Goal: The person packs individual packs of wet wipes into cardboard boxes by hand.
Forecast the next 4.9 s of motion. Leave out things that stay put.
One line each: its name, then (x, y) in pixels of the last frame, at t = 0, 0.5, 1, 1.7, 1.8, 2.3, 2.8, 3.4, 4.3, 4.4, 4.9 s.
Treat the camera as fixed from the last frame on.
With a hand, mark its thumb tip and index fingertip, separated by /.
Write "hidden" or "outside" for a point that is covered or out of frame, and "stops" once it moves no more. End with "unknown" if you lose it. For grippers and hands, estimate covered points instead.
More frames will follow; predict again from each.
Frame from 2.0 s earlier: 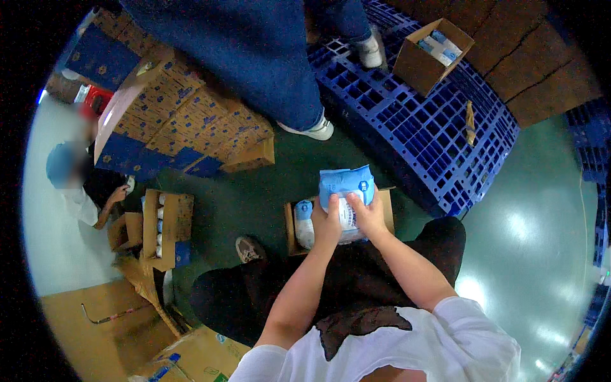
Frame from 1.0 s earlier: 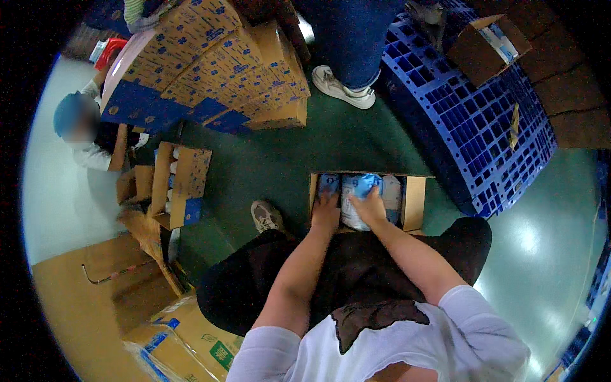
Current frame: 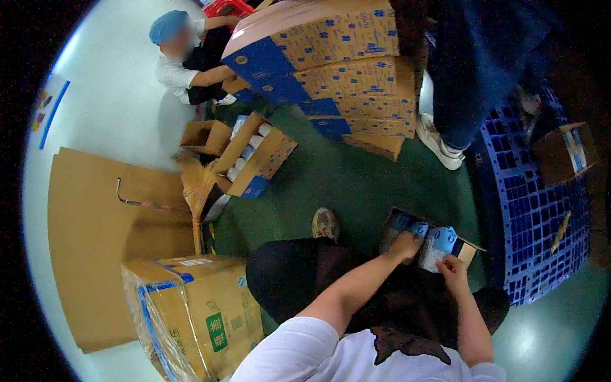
blue and white wet wipes pack: (437, 248) (481, 242) (487, 238) (454, 247) (456, 245) (458, 241) (450, 242) (455, 244) (448, 243) (448, 244) (451, 235)
left hand: (422, 240)/(415, 243) (438, 212)/(430, 205) (421, 206)/(427, 213) (396, 268)/(399, 249) (398, 281)/(398, 264) (396, 264)/(403, 252) (389, 257)/(401, 243) (388, 259)/(403, 246) (388, 251)/(394, 244) (392, 248)/(396, 245) (406, 266)/(422, 243)
right hand: (437, 262)/(441, 267) (445, 222)/(456, 213) (439, 243)/(451, 227) (411, 250)/(438, 246) (410, 256)/(434, 250) (412, 260)/(437, 251) (407, 252)/(430, 243) (414, 254)/(444, 239) (405, 260)/(422, 248) (404, 262)/(417, 252) (425, 254)/(440, 250)

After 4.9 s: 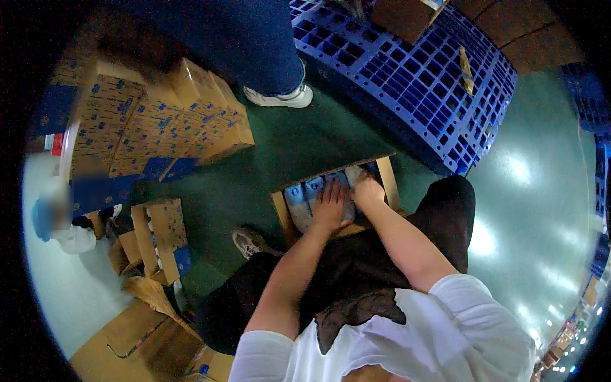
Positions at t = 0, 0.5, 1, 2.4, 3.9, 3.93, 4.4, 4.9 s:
blue and white wet wipes pack: (358, 186) (343, 181) (357, 168) (360, 181) (329, 173) stops
blue and white wet wipes pack: hidden (360, 159) hidden hidden (366, 163) (366, 164) (379, 163) (352, 162)
left hand: (344, 217)/(341, 188) (330, 210)/(317, 177) (345, 162)/(344, 155) (346, 187)/(370, 161) (340, 172)/(310, 174) (341, 173)/(310, 175) (347, 157)/(353, 155) (339, 149)/(336, 151)
right hand: (352, 194)/(363, 179) (344, 180)/(350, 176) (388, 145)/(380, 140) (370, 134)/(349, 161) (366, 177)/(383, 144) (365, 177)/(383, 144) (392, 168)/(388, 144) (348, 163)/(363, 144)

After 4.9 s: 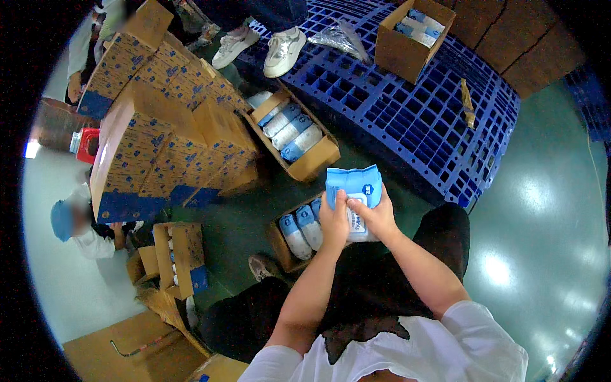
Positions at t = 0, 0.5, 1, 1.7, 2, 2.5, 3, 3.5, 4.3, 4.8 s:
blue and white wet wipes pack: (310, 227) (310, 227) (310, 227) (308, 233) (320, 235) (435, 119) (439, 133) (455, 86) hidden hidden
blue and white wet wipes pack: (323, 217) (323, 217) (323, 217) (323, 225) (338, 225) (446, 108) (450, 119) (459, 74) hidden hidden
blue and white wet wipes pack: (340, 209) (340, 209) (340, 209) (340, 215) (354, 215) (457, 99) (461, 108) (462, 63) hidden hidden
blue and white wet wipes pack: (354, 202) (355, 209) (351, 199) (358, 204) (377, 201) (474, 87) (468, 92) (464, 49) hidden hidden
open cardboard box of wipes: (323, 226) (323, 226) (323, 226) (322, 225) (339, 223) (445, 107) (451, 118) (458, 72) outside outside
blue and white wet wipes pack: hidden hidden hidden hidden hidden hidden hidden hidden (282, 104) (278, 119)
blue and white wet wipes pack: hidden hidden hidden hidden hidden hidden hidden hidden (291, 115) (288, 133)
blue and white wet wipes pack: hidden hidden hidden hidden hidden hidden hidden hidden (301, 126) (296, 144)
blue and white wet wipes pack: hidden hidden hidden hidden hidden hidden hidden hidden (310, 138) (304, 156)
left hand: (341, 190)/(340, 191) (360, 205)/(369, 198) (350, 224)/(352, 212) (281, 253)/(275, 250) (285, 258)/(282, 253) (400, 149)/(397, 148) (377, 177)/(379, 155) (333, 165)/(332, 147) (324, 203)/(308, 184) (304, 196)/(296, 171)
right hand: (349, 202)/(365, 185) (358, 221)/(373, 185) (352, 213)/(358, 187) (365, 200)/(369, 192) (393, 192)/(395, 192) (453, 105)/(488, 104) (467, 139)/(474, 127) (481, 84)/(481, 73) (329, 28)/(334, 27) (303, 165)/(306, 158)

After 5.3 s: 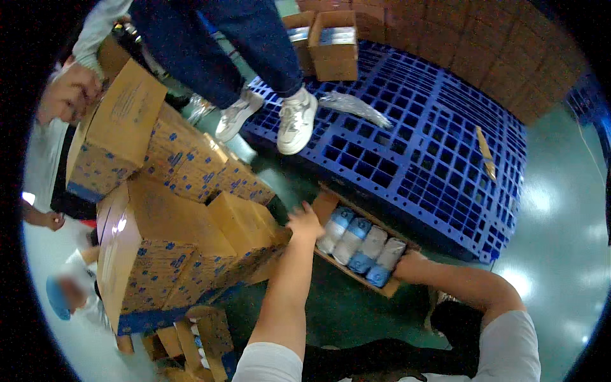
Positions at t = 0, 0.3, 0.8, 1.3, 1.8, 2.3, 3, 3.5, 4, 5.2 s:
open cardboard box of wipes: (360, 243) (387, 260) (387, 272) (382, 303) stops
blue and white wet wipes pack: hidden (355, 268) (348, 287) (323, 354) (302, 334) (325, 350) (341, 319) (348, 319) stops
blue and white wet wipes pack: (335, 230) (366, 259) (369, 280) (369, 280) (369, 280) (369, 280) (369, 280) (370, 291) (329, 320) (366, 327)
blue and white wet wipes pack: (351, 241) (386, 259) (388, 277) stops
blue and white wet wipes pack: (368, 250) (406, 260) (403, 276) stops
blue and white wet wipes pack: (386, 262) (426, 261) (416, 276) stops
left hand: (323, 225)/(306, 200) (334, 271)/(334, 263) (337, 293)/(339, 291) (316, 279)/(318, 265) (290, 284)/(282, 272) (319, 260)/(334, 252) (346, 304)/(346, 296) (347, 296)/(341, 290) (319, 303)/(332, 282) (376, 299)/(383, 289)
right hand: (409, 272)/(408, 272) (444, 251)/(443, 248) (345, 277)/(353, 276) (350, 279)/(350, 268) (304, 280)/(310, 258) (360, 280)/(354, 244) (363, 303)/(363, 295) (370, 285)/(377, 279) (364, 297)/(357, 283) (385, 316)/(372, 286)

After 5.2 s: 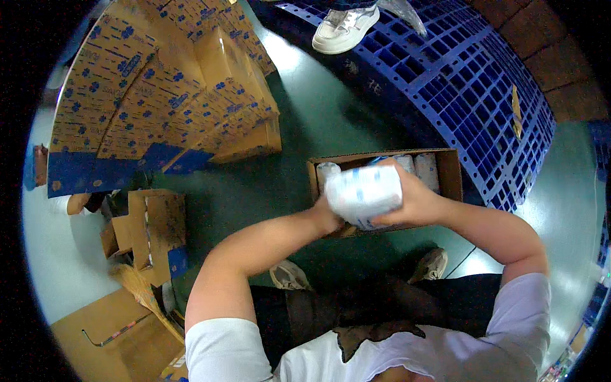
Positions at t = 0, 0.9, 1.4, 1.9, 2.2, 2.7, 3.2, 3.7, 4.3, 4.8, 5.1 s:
blue and white wet wipes pack: (380, 187) (380, 187) (381, 189) (358, 154) (361, 126) (416, 164) (391, 187) (389, 190) (376, 190) (370, 190) (362, 190)
blue and white wet wipes pack: (406, 176) (406, 176) (406, 176) (406, 176) (406, 176) (406, 176) (406, 176) (406, 176) (406, 176) (406, 176) (394, 187)
left hand: (361, 205)/(372, 196) (333, 208)/(333, 200) (352, 215)/(355, 204) (351, 148)/(347, 128) (344, 118)/(332, 105) (354, 184)/(354, 176) (351, 223)/(351, 200) (361, 228)/(353, 201) (344, 214)/(338, 205) (351, 219)/(362, 194) (350, 223)/(364, 192)
right hand: (375, 222)/(366, 175) (357, 202)/(367, 188) (380, 191)/(390, 190) (389, 161)/(393, 116) (351, 142)/(367, 109) (426, 176)/(401, 148) (398, 196)/(373, 172) (381, 204)/(389, 175) (367, 203)/(380, 203) (374, 180)/(382, 179) (384, 188)/(393, 186)

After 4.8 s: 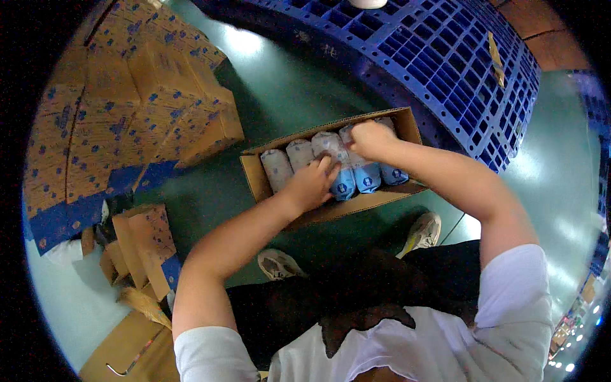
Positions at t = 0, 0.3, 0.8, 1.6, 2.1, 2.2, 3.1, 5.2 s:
blue and white wet wipes pack: (334, 165) (321, 167) stops
blue and white wet wipes pack: (361, 159) (357, 160) (271, 117) (373, 145) (366, 164) (360, 164) (352, 164) (347, 153)
blue and white wet wipes pack: (390, 153) (390, 153) (390, 153) hidden hidden hidden (377, 148) (376, 165)
left hand: (330, 195)/(338, 167) (330, 199)/(340, 164) (308, 104)/(316, 99) (336, 159)/(340, 154) (344, 201)/(346, 171) (346, 197)/(341, 173) (350, 188)/(357, 163) (368, 184)/(377, 170)
right hand: (348, 150)/(357, 146) (361, 156)/(370, 153) (365, 111)/(362, 93) (386, 162)/(376, 119) (366, 159)/(379, 149) (363, 166)/(384, 151) (377, 171)/(377, 169) (379, 172)/(397, 126)

